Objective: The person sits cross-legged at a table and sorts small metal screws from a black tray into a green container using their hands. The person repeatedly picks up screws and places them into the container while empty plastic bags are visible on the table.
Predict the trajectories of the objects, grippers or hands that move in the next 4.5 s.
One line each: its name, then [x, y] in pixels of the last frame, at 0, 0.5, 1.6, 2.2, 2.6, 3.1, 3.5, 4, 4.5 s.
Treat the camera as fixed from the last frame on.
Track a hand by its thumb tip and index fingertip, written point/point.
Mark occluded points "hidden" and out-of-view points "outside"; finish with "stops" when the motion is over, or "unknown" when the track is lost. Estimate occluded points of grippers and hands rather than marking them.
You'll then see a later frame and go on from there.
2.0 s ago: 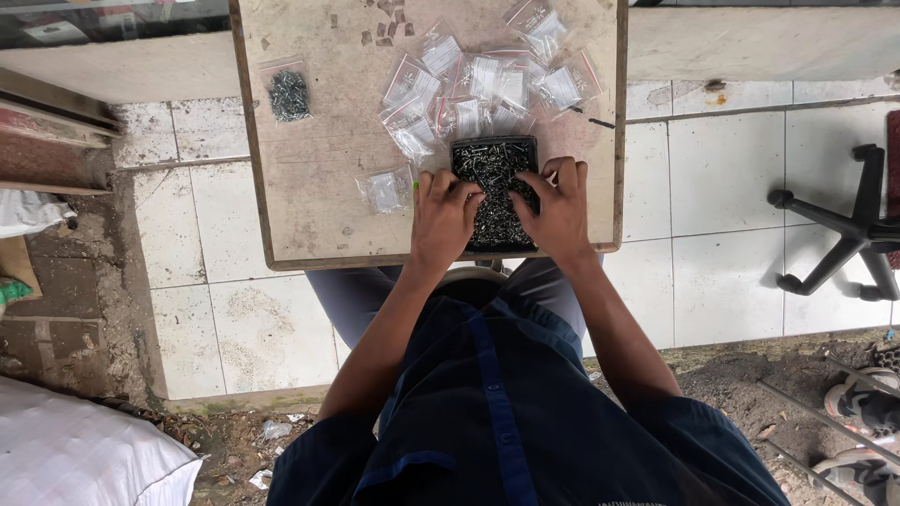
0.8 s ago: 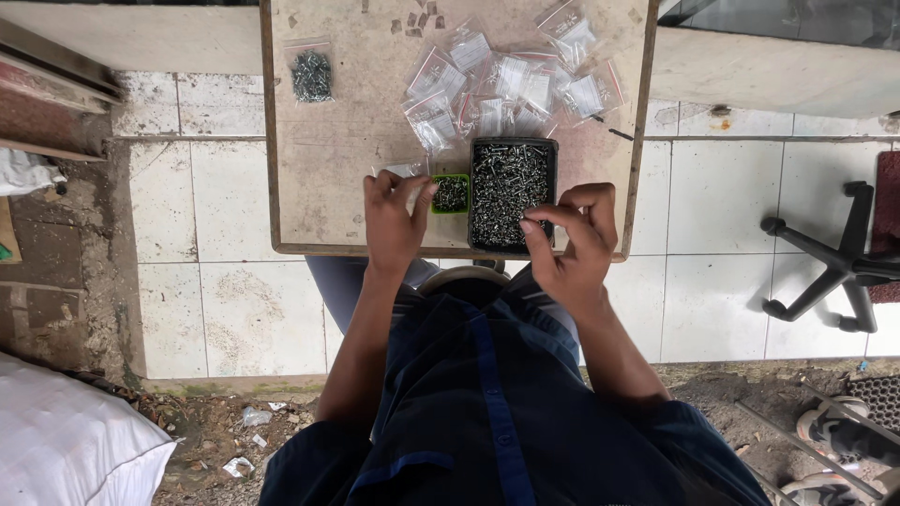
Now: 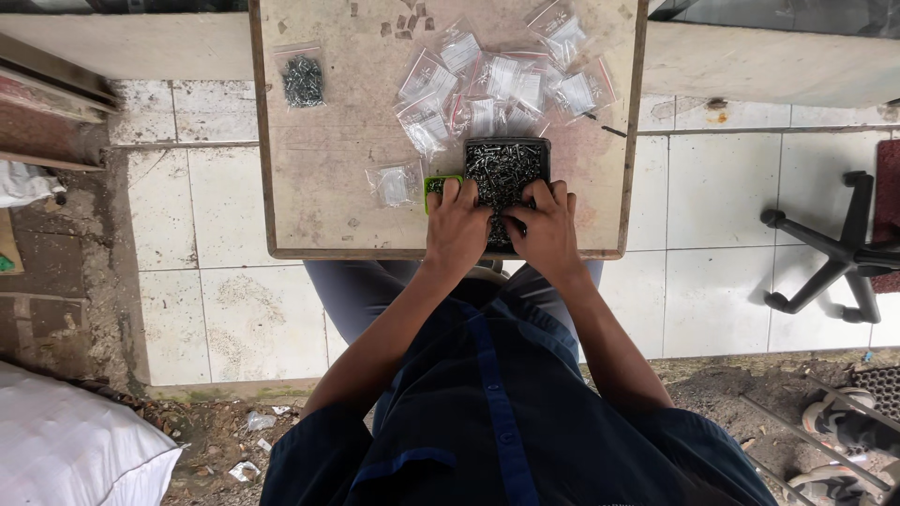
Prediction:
left hand: [491, 211]/[482, 217] [491, 209]/[481, 217] [431, 193]/[435, 194] [426, 203]/[422, 177] [490, 219]/[488, 220] [493, 216]/[483, 220] [494, 217]/[484, 219] [501, 211]/[487, 220] [502, 209]/[490, 222]
right hand: [505, 217]/[510, 218] [501, 221]/[504, 219] [516, 206]/[517, 212] [482, 201]/[477, 198] [513, 226]/[516, 224] [505, 222]/[512, 224] [502, 223]/[506, 221] [507, 217]/[509, 220] [505, 215]/[506, 216]

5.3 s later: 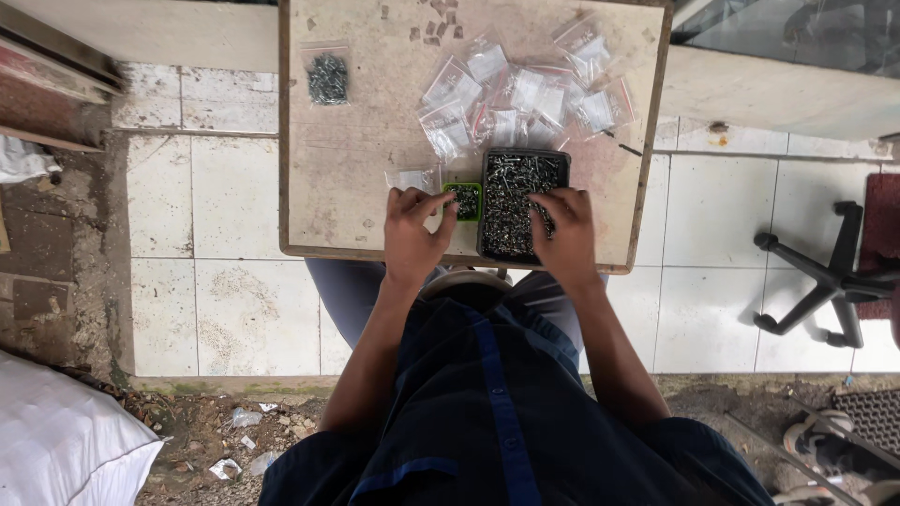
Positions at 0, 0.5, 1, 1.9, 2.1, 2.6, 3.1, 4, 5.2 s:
small metal screw: hidden hidden hidden [488, 214] [485, 217] [486, 221] [490, 222] [450, 197] hidden
left hand: [452, 201]/[454, 193] [510, 227]/[503, 228] [507, 229]/[499, 232] [482, 206]/[482, 212] [480, 208]/[479, 213] [481, 215]/[480, 220] [488, 218]/[485, 220] [445, 201]/[449, 197] [527, 212]/[526, 206]
right hand: [535, 209]/[530, 197] [527, 227]/[531, 227] [541, 210]/[542, 204] [515, 227]/[520, 232] [514, 228]/[519, 231] [511, 233]/[516, 235] [512, 234]/[517, 237] [514, 228]/[515, 228] [553, 224]/[543, 209]

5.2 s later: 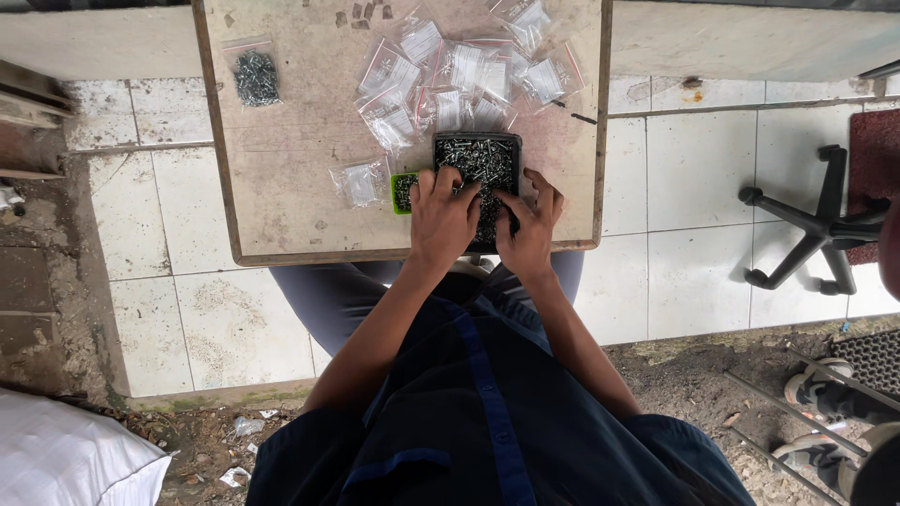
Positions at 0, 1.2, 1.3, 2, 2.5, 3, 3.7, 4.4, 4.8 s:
left hand: [478, 196]/[475, 189] [474, 176]/[470, 182] [476, 171]/[468, 179] [468, 178]/[478, 173] [464, 185]/[467, 180] [407, 178]/[412, 173] [374, 195]/[377, 187] [475, 195]/[467, 201] [474, 202]/[471, 200]
right hand: [506, 206]/[493, 191] [495, 169]/[494, 168] [494, 171]/[493, 167] [492, 168]/[490, 165] [491, 167]/[490, 166] [495, 166]/[493, 165] [448, 191]/[444, 187] [489, 198]/[486, 190] [497, 186]/[487, 182]

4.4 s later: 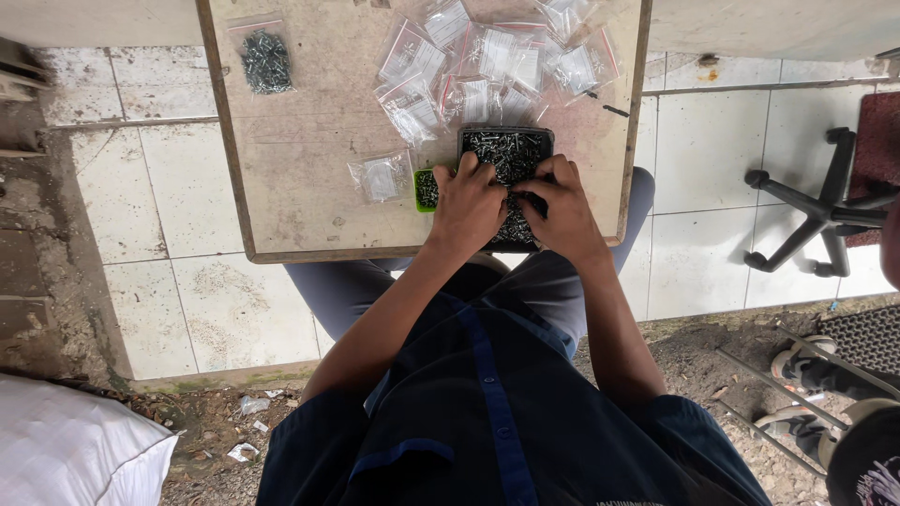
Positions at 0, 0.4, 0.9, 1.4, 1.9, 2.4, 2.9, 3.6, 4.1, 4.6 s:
left hand: [504, 194]/[495, 200] [501, 200]/[499, 199] [427, 208]/[425, 205] [414, 187]/[413, 184] [440, 196]/[442, 191] [506, 196]/[505, 195] [508, 199]/[507, 199] stops
right hand: [519, 198]/[517, 190] [530, 188]/[521, 184] [518, 199]/[523, 198] [529, 206]/[531, 203] [553, 195]/[549, 184] [528, 199]/[526, 197] [532, 198]/[535, 193] [548, 196]/[549, 196] [542, 204]/[542, 204] [548, 206]/[547, 205]

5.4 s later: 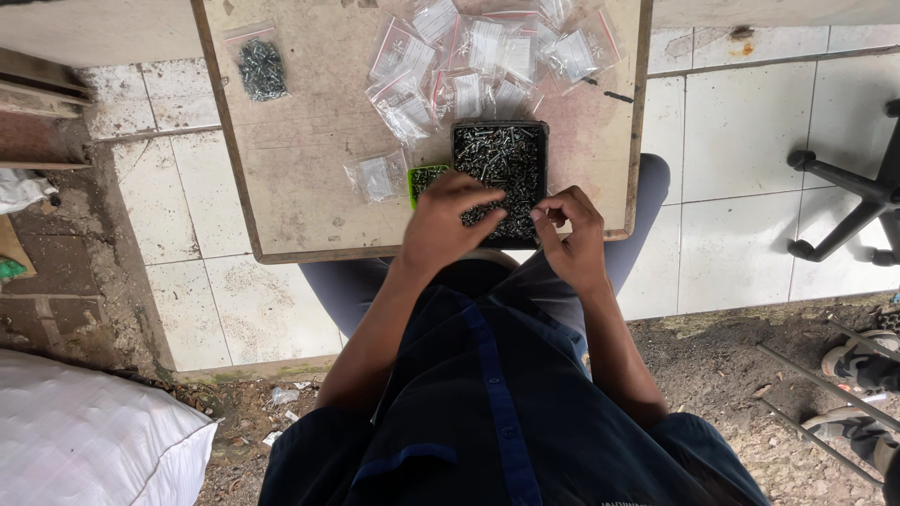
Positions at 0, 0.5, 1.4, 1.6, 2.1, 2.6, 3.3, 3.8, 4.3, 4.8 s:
small metal screw: [534, 209] [496, 230] hidden hidden hidden hidden hidden hidden hidden hidden
left hand: [500, 210]/[505, 198] [490, 232]/[492, 228] [465, 195]/[466, 194] [472, 189]/[467, 192] [467, 192]/[468, 186] [468, 191]/[467, 191] [474, 188]/[474, 196] [478, 184]/[476, 189] [417, 193]/[415, 193] [413, 198]/[413, 190]
right hand: [536, 206]/[537, 209] [497, 232]/[500, 226] [503, 193]/[506, 192] [507, 183]/[507, 185] [513, 182]/[508, 185] [513, 181]/[510, 184] [501, 185]/[500, 189] [500, 184]/[498, 191] [493, 200]/[495, 199] [505, 192]/[500, 189]

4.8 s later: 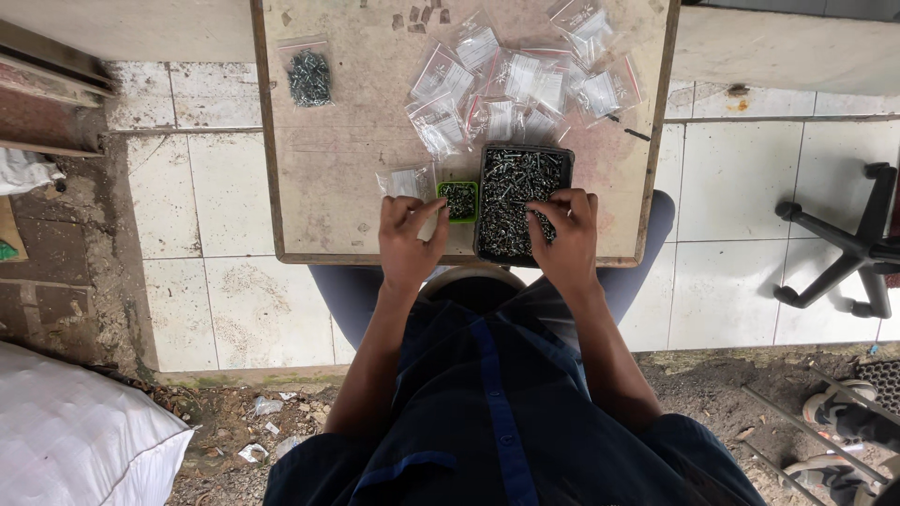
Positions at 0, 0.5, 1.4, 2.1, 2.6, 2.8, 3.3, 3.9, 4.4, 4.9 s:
left hand: [444, 208]/[446, 200] [483, 220]/[489, 218] [489, 220]/[496, 219] [496, 232]/[495, 229] [493, 232]/[495, 233] [493, 236]/[494, 235] [505, 212]/[504, 216] [495, 208]/[496, 209] [502, 206]/[500, 207] [510, 207]/[509, 205]
right hand: [533, 208]/[530, 205] [520, 204]/[523, 207] [517, 207]/[520, 211] [551, 204]/[550, 210] [557, 204]/[550, 211] [554, 202]/[551, 209] [549, 198]/[547, 203] [551, 200]/[549, 205] [557, 201]/[551, 210] [546, 204]/[549, 210]

